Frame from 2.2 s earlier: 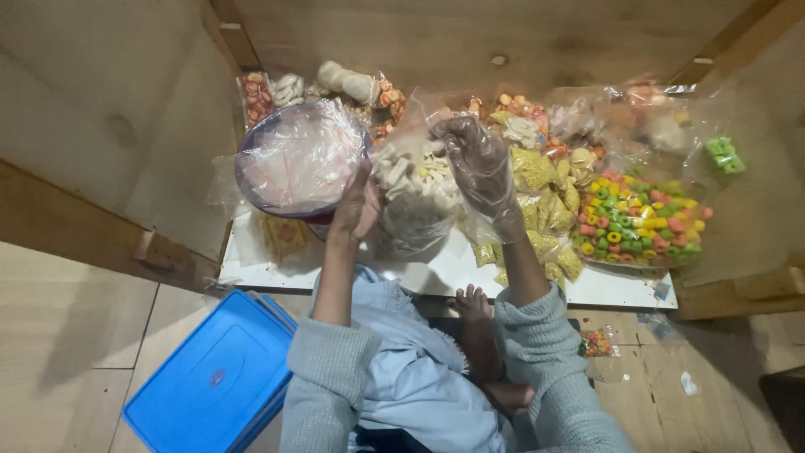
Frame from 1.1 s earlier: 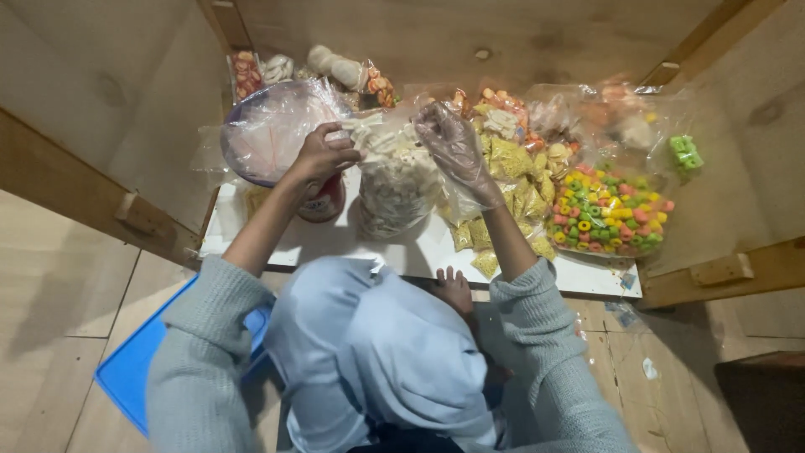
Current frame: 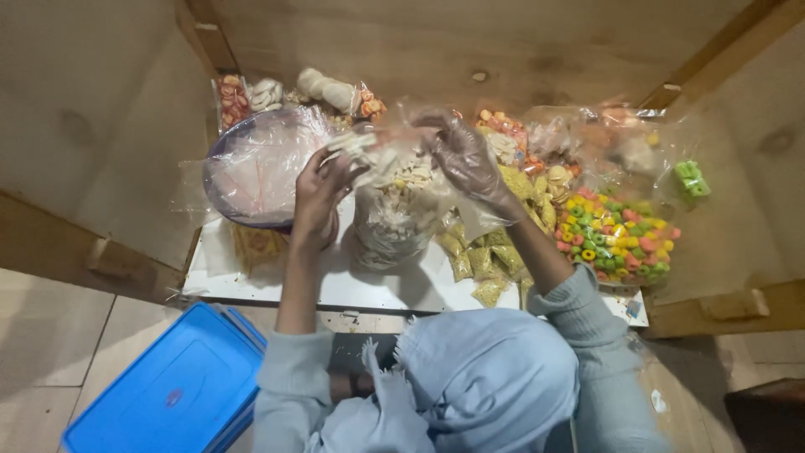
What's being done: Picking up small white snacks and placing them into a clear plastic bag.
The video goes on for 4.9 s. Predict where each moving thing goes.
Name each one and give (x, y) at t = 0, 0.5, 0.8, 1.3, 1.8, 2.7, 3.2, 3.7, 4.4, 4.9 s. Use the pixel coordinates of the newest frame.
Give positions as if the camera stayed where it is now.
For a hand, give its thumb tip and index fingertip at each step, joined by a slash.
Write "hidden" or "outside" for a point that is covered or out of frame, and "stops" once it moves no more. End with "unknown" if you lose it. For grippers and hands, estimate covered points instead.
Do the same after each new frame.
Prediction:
small clear zip bag of white snacks: (370, 151) (331, 195) (339, 195) (353, 197) (363, 197) (364, 196) (343, 199) (341, 198) (355, 203) (362, 204)
left hand: (347, 162)/(338, 145) (324, 204)/(311, 189) (341, 201)/(323, 186) (328, 207)/(322, 189) (344, 203)/(329, 181) (346, 203)/(336, 193) (325, 199)/(333, 203) (327, 203)/(338, 202) (343, 197)/(356, 194) (353, 203)/(358, 193)
right hand: (418, 124)/(412, 110) (396, 186)/(390, 180) (382, 205)/(378, 187) (388, 173)/(388, 166) (411, 172)/(410, 165) (409, 197)/(404, 189) (422, 190)/(418, 173) (411, 198)/(396, 173) (395, 186)/(399, 179) (425, 175)/(431, 165)

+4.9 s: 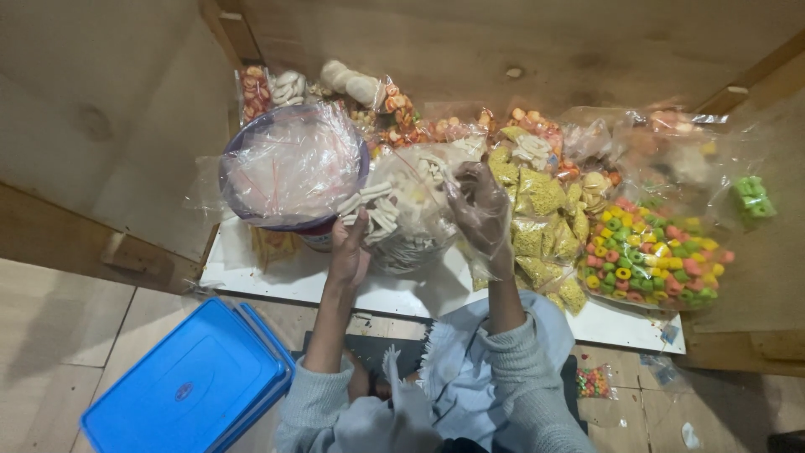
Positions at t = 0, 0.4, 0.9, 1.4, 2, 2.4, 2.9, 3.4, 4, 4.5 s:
small clear zip bag of white snacks: (376, 208) (386, 213) (387, 211) (359, 208) (362, 215) (360, 215) (370, 218) (367, 216) stops
left hand: (366, 207)/(373, 196) (381, 217)/(376, 193) (379, 215)/(373, 185) (352, 206)/(354, 195) (353, 210)/(353, 191) (344, 206)/(347, 188) (346, 209)/(357, 192) (340, 204)/(359, 189) (354, 212)/(367, 203) (327, 201)/(367, 194)
right hand: (445, 183)/(452, 172) (438, 209)/(446, 192) (437, 223)/(432, 203) (454, 181)/(447, 176) (424, 203)/(421, 197) (419, 192)/(418, 194) (444, 192)/(460, 178) (457, 187)/(457, 184) (418, 192)/(418, 197) (395, 179)/(401, 173)

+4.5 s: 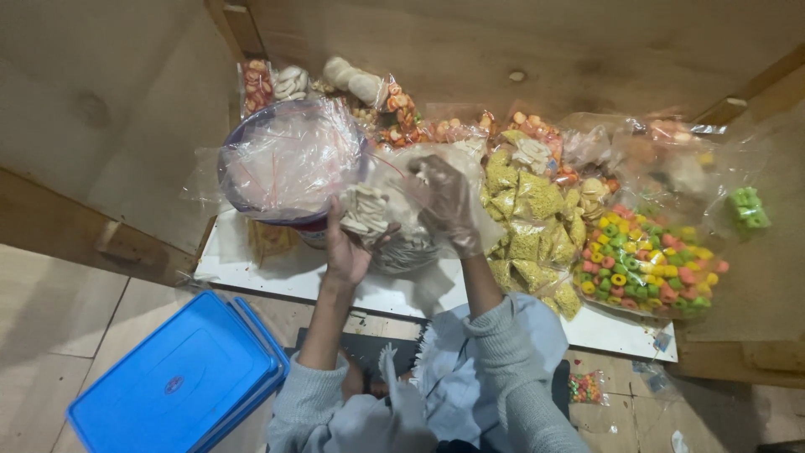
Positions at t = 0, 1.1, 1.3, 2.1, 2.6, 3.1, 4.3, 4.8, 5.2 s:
small clear zip bag of white snacks: (366, 209) (390, 202) (392, 196) (371, 203) (378, 201) (394, 205) (363, 204) (361, 203) (373, 205)
left hand: (328, 197)/(368, 191) (379, 217)/(372, 195) (374, 209)/(374, 189) (349, 204)/(353, 195) (344, 203)/(356, 195) (363, 213)/(363, 194) (345, 209)/(356, 197) (359, 212)/(359, 210) (369, 212)/(367, 209)
right hand: (397, 177)/(404, 171) (434, 201)/(423, 194) (474, 231)/(449, 186) (410, 217)/(417, 202) (448, 171)/(452, 159) (435, 196)/(443, 173) (443, 177)/(437, 169) (425, 174)/(419, 169) (432, 173)/(425, 169)

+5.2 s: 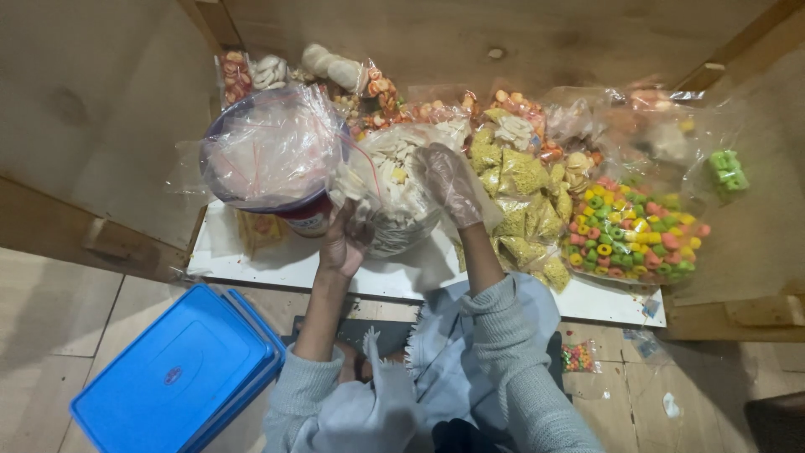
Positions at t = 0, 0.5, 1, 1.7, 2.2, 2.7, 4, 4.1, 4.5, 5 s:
small clear zip bag of white snacks: (356, 189) (370, 183) (376, 186) (345, 193) (347, 189) (346, 193) (387, 193) (394, 198) (394, 245) (396, 252)
left hand: (352, 197)/(351, 194) (359, 198)/(353, 183) (365, 203)/(358, 186) (338, 196)/(338, 193) (333, 198)/(335, 188) (337, 197)/(338, 185) (371, 214)/(352, 177) (359, 212)/(333, 176) (381, 226)/(379, 222) (386, 234)/(383, 229)
right hand: (413, 154)/(406, 151) (426, 141)/(436, 125) (409, 165)/(411, 167) (408, 153)/(406, 142) (378, 166)/(379, 150) (378, 172)/(384, 148) (433, 192)/(434, 183) (437, 201)/(437, 196) (425, 234)/(428, 230) (420, 240)/(426, 231)

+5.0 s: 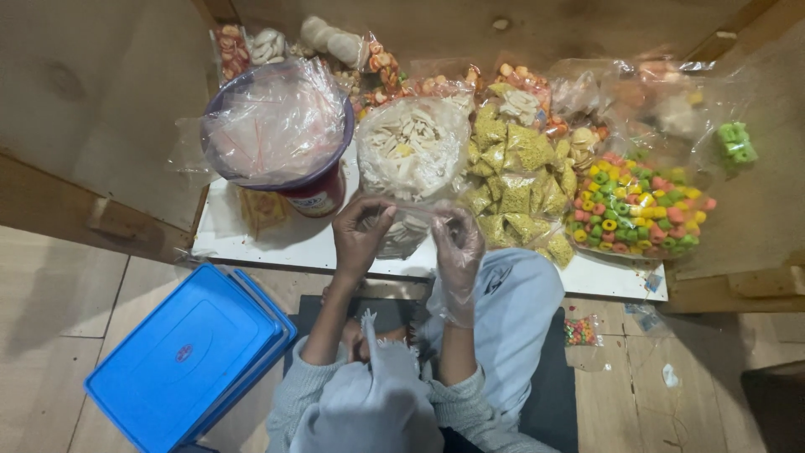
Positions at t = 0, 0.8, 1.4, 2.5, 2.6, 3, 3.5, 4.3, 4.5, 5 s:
small clear zip bag of white snacks: (407, 226) (405, 223) (409, 225) (404, 223) (406, 227) (412, 224) (403, 221) (416, 217) (474, 189) (482, 127)
left hand: (398, 208)/(394, 203) (415, 222)/(414, 219) (400, 217)/(397, 216) (380, 211)/(374, 209) (387, 215)/(380, 211) (408, 231)/(398, 202) (403, 216)/(380, 191) (391, 204)/(381, 192) (358, 191)/(347, 178) (274, 105)/(267, 91)
right hand: (431, 214)/(437, 205) (418, 226)/(424, 225) (428, 229)/(432, 228) (437, 230)/(434, 232) (443, 221)/(436, 225) (447, 215)/(454, 197) (418, 234)/(427, 208) (448, 225)/(448, 216) (499, 208)/(496, 206) (519, 184)/(534, 167)

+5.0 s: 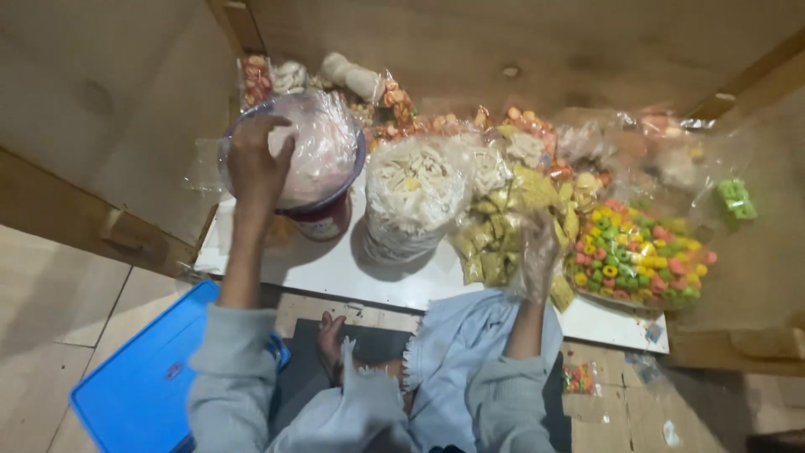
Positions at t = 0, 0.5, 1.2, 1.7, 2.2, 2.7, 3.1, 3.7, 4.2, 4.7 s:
empty clear zip bag with red strip: hidden hidden hidden hidden (318, 128) (418, 211) (431, 222) (436, 235) (441, 238) (433, 233)
left hand: (292, 137)/(288, 124) (319, 156)/(303, 127) (255, 166)/(194, 152) (247, 167)/(234, 167) (295, 152)/(268, 127) (382, 204)/(399, 191) (411, 231)/(422, 203) (442, 261)/(446, 197) (431, 240)/(423, 179) (404, 197)/(407, 198)
right hand: (524, 224)/(539, 208) (527, 222)/(534, 214) (522, 225)/(523, 219) (523, 225)/(523, 220) (525, 222)/(525, 217) (470, 226)/(463, 209) (458, 242)/(463, 233) (472, 251)/(470, 238) (463, 261)/(465, 248) (462, 265)/(466, 247)

